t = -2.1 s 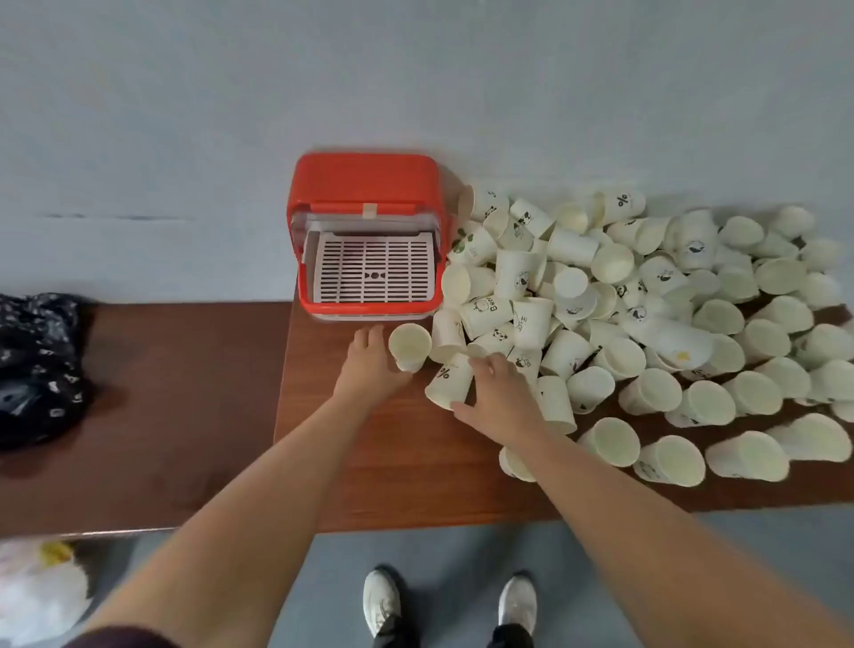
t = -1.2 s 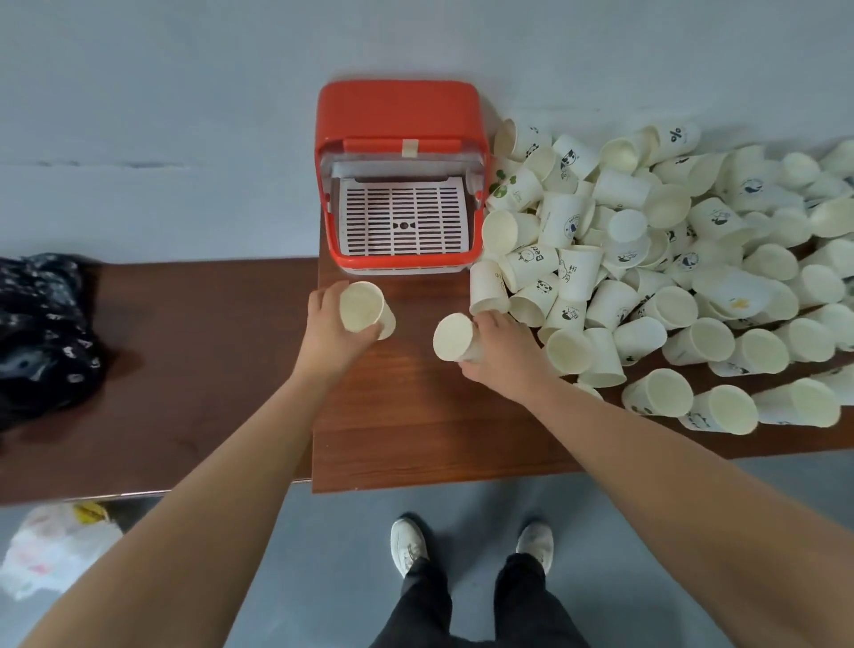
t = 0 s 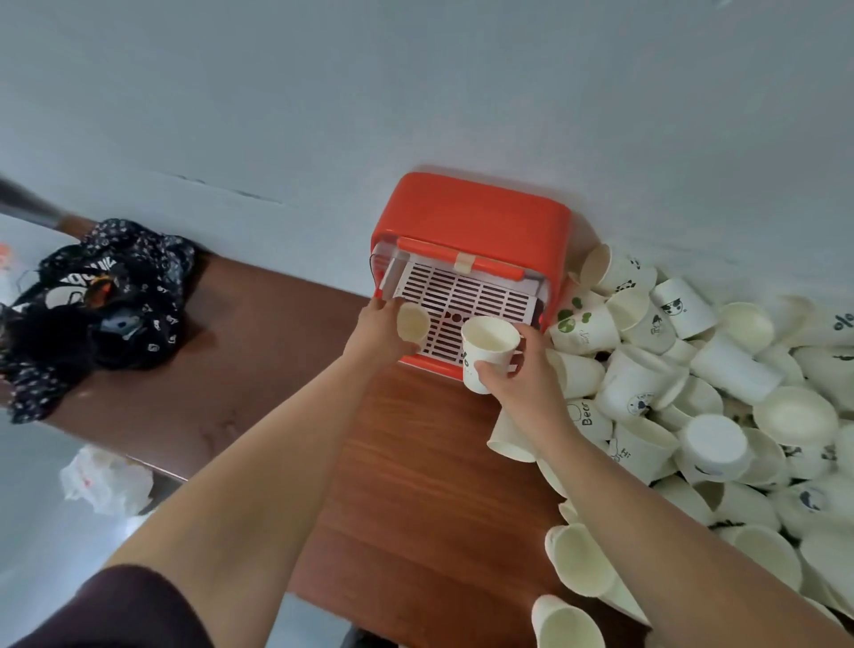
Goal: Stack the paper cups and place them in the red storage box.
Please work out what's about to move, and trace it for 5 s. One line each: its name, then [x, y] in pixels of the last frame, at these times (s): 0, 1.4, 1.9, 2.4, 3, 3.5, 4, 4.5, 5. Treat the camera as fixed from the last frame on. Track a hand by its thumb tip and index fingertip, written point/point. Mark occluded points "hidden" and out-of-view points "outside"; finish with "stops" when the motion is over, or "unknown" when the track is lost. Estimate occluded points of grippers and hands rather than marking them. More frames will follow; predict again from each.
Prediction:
white paper cup with black print: [488, 351] [398, 320] [398, 322] [398, 322] [398, 322] hidden hidden hidden hidden
white paper cup with small dark logo: [575, 374] [575, 374] [575, 374] [543, 379] [531, 355] [390, 313] [391, 317] hidden hidden
paper cup with blue round logo: [632, 382] [632, 382] hidden hidden [613, 382] [515, 350] [463, 333] [405, 313] [400, 320]
left hand: [420, 351]/[404, 301] [381, 329]/[382, 298] [461, 391]/[469, 372] [529, 407]/[546, 344] [541, 375]/[529, 321] [401, 332]/[375, 283] [398, 342]/[389, 288] [363, 301]/[374, 287] [373, 332]/[377, 300]
right hand: [478, 362]/[511, 321] [389, 333]/[419, 304] [546, 404]/[579, 354] [531, 399]/[562, 356] [616, 377]/[625, 356] [528, 359]/[533, 360] [455, 336]/[498, 298] [387, 324]/[415, 277] [391, 338]/[421, 300]

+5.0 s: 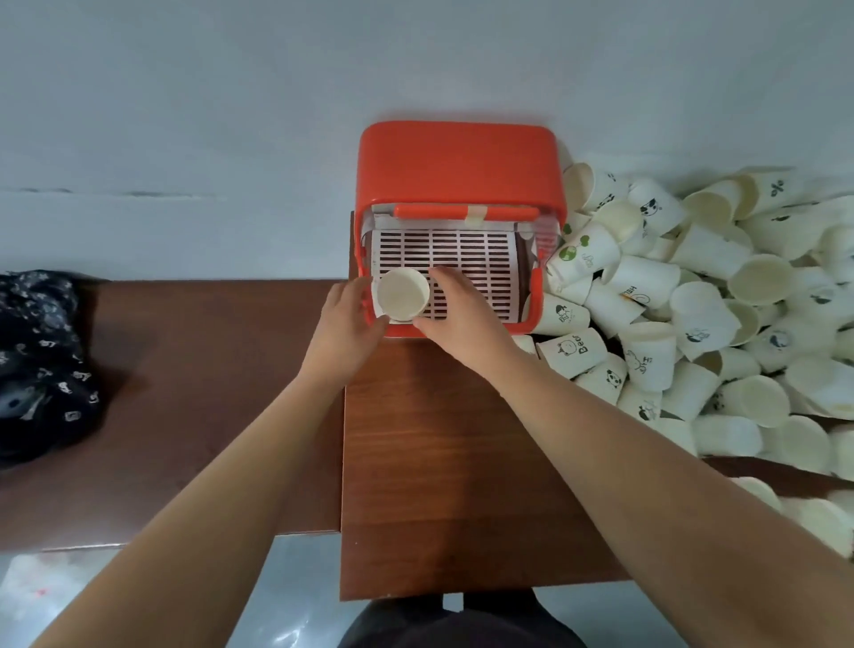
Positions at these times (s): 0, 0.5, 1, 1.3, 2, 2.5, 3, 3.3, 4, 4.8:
paper cup with Bear print: [572, 353] [572, 353] [576, 357] [577, 357] [419, 311] [405, 276] [404, 293] hidden hidden hidden
paper cup with Hi print: [649, 354] [649, 354] [653, 351] [650, 354] [573, 326] [494, 285] [462, 279] [425, 270] [402, 291] [423, 289]
paper cup with panda print: [603, 379] [603, 379] [603, 379] [603, 379] hidden hidden hidden hidden hidden [587, 343]
left hand: [387, 316]/[376, 280] [553, 380]/[541, 351] [574, 385]/[546, 345] [581, 390]/[547, 344] [429, 311]/[369, 294] [427, 277]/[382, 242] [422, 313]/[399, 263] [394, 274]/[388, 251] [391, 304]/[373, 274] [542, 376]/[508, 370]
right hand: [416, 317]/[429, 267] [666, 388]/[706, 356] [645, 369]/[679, 352] [647, 382]/[670, 367] [572, 333]/[577, 302] [490, 296]/[502, 264] [458, 293]/[471, 257] [425, 296]/[435, 246] [412, 306]/[417, 264] [584, 364]/[611, 331]

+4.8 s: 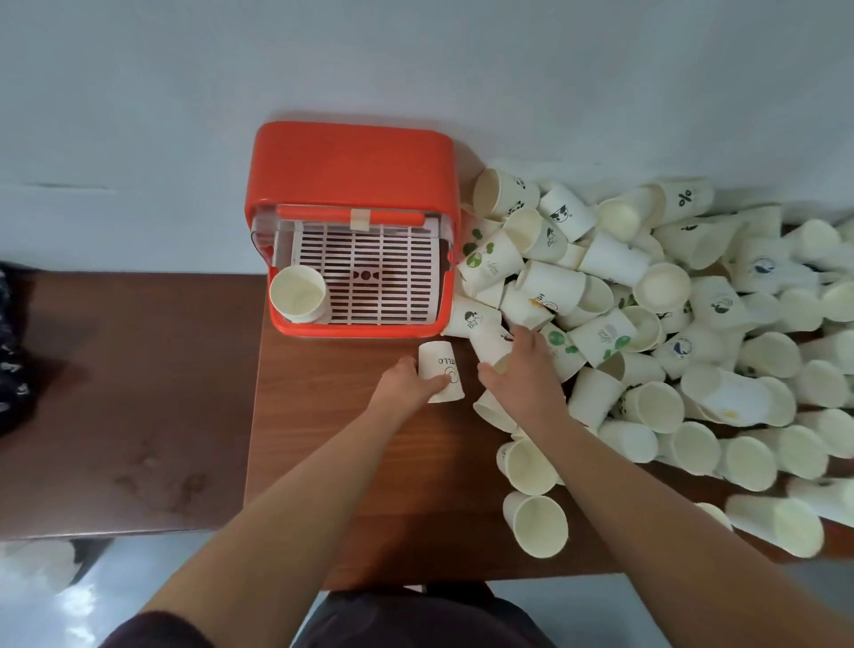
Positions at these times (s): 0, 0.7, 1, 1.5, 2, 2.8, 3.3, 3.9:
paper cup with HELLO smiley: [440, 371] [273, 327] [258, 291] [301, 297] [284, 255] [283, 232] [307, 268] hidden
paper cup with panda print: [494, 346] [398, 312] [348, 279] [346, 275] [300, 270] [333, 265] [362, 267] [297, 290]
left hand: [447, 378]/[420, 370] [276, 334]/[249, 317] [265, 298]/[227, 251] [303, 329]/[295, 261] [271, 294]/[267, 272] [277, 279]/[273, 239] [306, 293]/[301, 290] [257, 284]/[273, 275]
right hand: [482, 367]/[513, 334] [398, 339]/[420, 274] [351, 302]/[383, 244] [339, 292]/[372, 237] [283, 293]/[311, 235] [316, 289]/[355, 247] [349, 285]/[392, 245] [284, 317]/[290, 257]

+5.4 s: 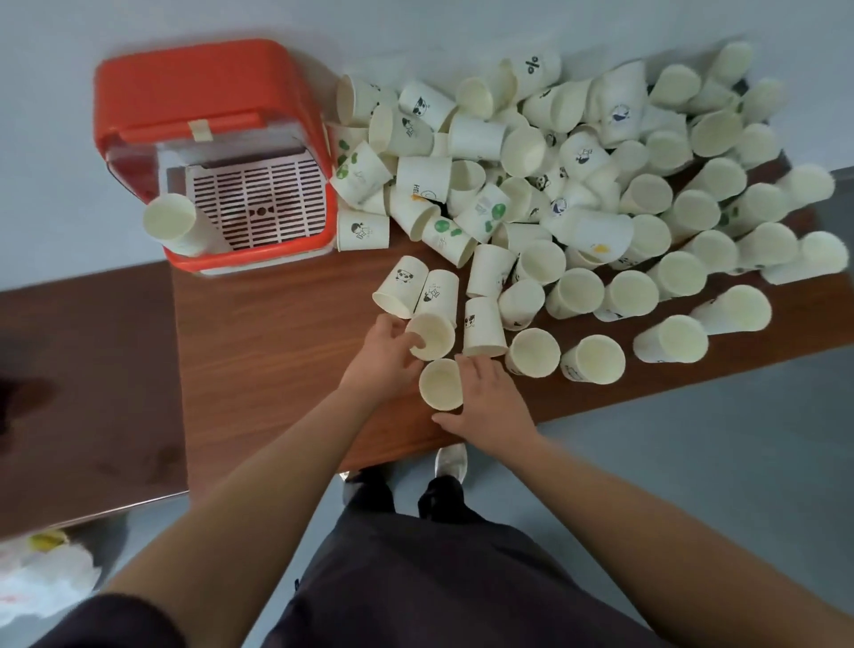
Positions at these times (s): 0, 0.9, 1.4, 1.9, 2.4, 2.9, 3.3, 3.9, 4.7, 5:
white paper cup: [430, 335] [132, 247] [89, 192] [96, 199] hidden hidden hidden hidden hidden hidden
white paper cup: [443, 383] [301, 238] [212, 191] [159, 179] [167, 217] [170, 218] [170, 218] [170, 218] hidden hidden
paper cup with panda print: [400, 286] [400, 286] [400, 286] [400, 286] [400, 286] [400, 286] [401, 283] [310, 299] [93, 199] [150, 210]
white paper cup with black cartoon: [438, 294] [438, 294] [438, 294] [438, 294] [438, 294] [433, 296] [429, 297] [386, 305] [209, 181] [209, 178]
left hand: [423, 362]/[421, 341] [176, 263]/[119, 227] [152, 221]/[106, 182] [143, 221]/[137, 196] [135, 222]/[139, 200] [261, 300]/[265, 294] [402, 277]/[384, 274] [308, 290]/[291, 305] [115, 211]/[58, 174] [174, 234]/[143, 179]
right hand: [433, 419]/[460, 360] [286, 262]/[312, 200] [190, 210]/[223, 156] [141, 205]/[160, 149] [153, 232]/[167, 180] [365, 265]/[383, 244] [428, 285]/[439, 278] [374, 327]/[386, 271] [188, 194]/[206, 143] [186, 189]/[228, 145]

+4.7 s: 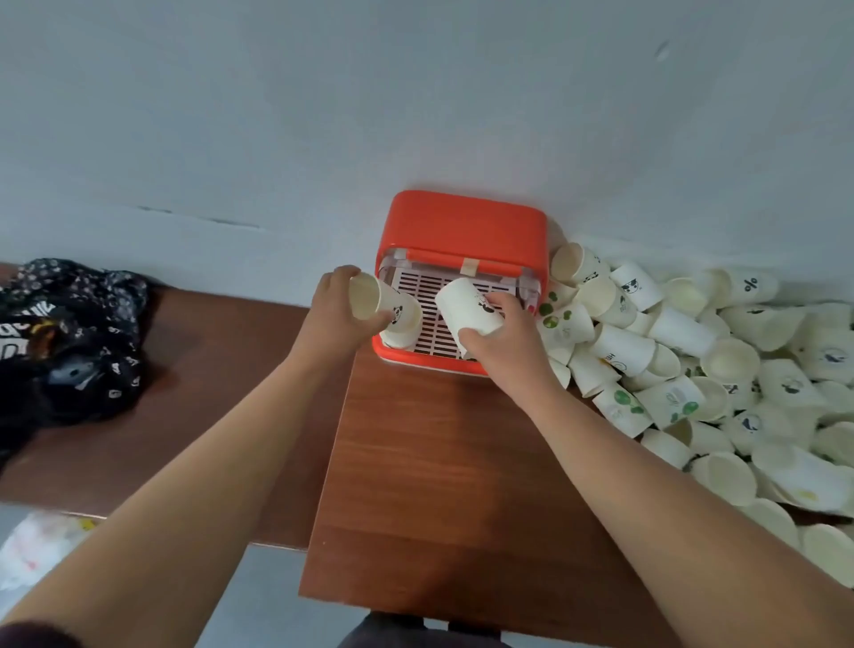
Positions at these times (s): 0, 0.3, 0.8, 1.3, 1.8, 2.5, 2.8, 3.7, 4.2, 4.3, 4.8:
paper cup with panda print: [379, 302] [399, 313] [390, 310] hidden hidden hidden hidden hidden hidden hidden hidden
white paper cup with black cartoon: [468, 314] [465, 310] [421, 300] [401, 312] [405, 316] [405, 316] [405, 316] hidden hidden hidden hidden
paper cup with green leaf print: [566, 327] [566, 327] [566, 327] [566, 327] [566, 327] [574, 327] [577, 324] [391, 290] [410, 300] [413, 304] [411, 315]
paper cup with HELLO smiley: [622, 349] [622, 349] [622, 349] [622, 349] [622, 349] [616, 348] [637, 335] [486, 360] [481, 355] [480, 352] [454, 307]
left hand: [389, 315]/[358, 272] [408, 337]/[402, 286] [379, 319]/[376, 293] [379, 308]/[383, 287] [457, 387]/[462, 382] [563, 348]/[558, 309] [585, 349]/[569, 296] [408, 313]/[371, 263] [420, 320]/[399, 269] [418, 328]/[402, 277] [428, 341]/[401, 287]
right hand: [464, 330]/[486, 289] [460, 322]/[499, 294] [412, 317]/[441, 270] [392, 333]/[410, 286] [563, 394]/[580, 361] [625, 367]/[637, 339] [644, 361]/[658, 331] [488, 368]/[504, 339] [479, 360]/[493, 339] [479, 355]/[493, 335] [448, 310]/[478, 284]

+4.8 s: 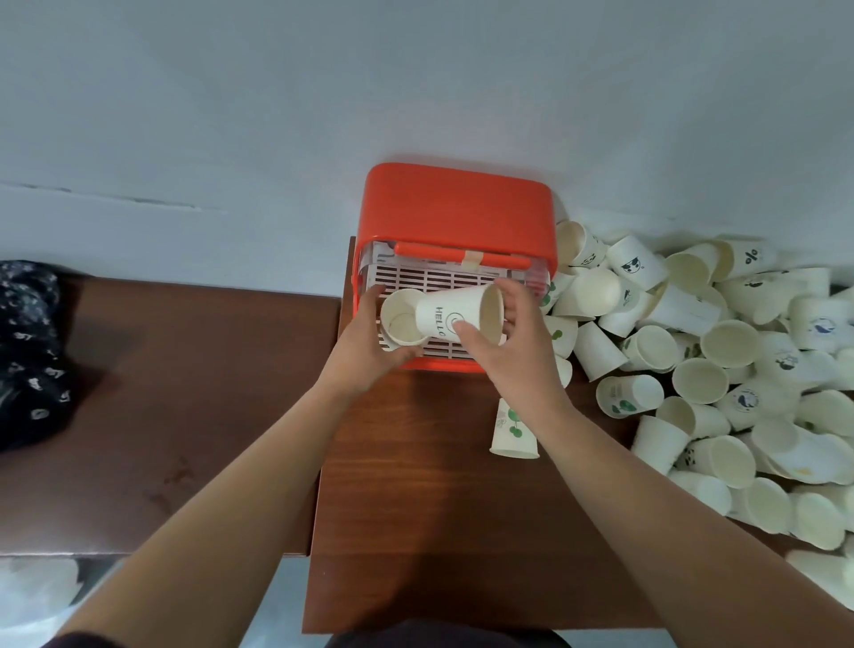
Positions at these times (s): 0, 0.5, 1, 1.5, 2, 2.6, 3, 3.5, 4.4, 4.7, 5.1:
paper cup with HELLO smiley: [459, 314] [414, 318] [403, 313] [399, 276] [391, 265] stops
paper cup with green circles: [515, 429] [515, 429] [515, 429] [515, 429] [515, 429] [515, 429] [539, 432] [596, 426] [486, 371] [422, 334] [416, 328]
paper cup with green circles: [628, 395] [628, 395] [628, 395] [628, 395] [628, 395] [628, 395] [628, 395] [628, 395] [642, 397] [582, 380] [532, 361]
left hand: [427, 349]/[388, 284] [416, 355]/[402, 300] [390, 329]/[387, 303] [382, 303]/[372, 277] [386, 308]/[381, 278] [530, 420]/[520, 406] [520, 454]/[557, 433] [630, 469]/[612, 412] [524, 392]/[478, 347] [456, 352]/[414, 314] [440, 350]/[407, 307]
right hand: [456, 322]/[487, 285] [407, 338]/[415, 284] [406, 347]/[420, 302] [402, 307]/[412, 277] [398, 283]/[416, 268] [611, 464]/[616, 451] [578, 455]/[563, 455] [655, 419]/[632, 427] [667, 401]/[673, 363] [616, 379]/[619, 355] [560, 363]/[569, 344]

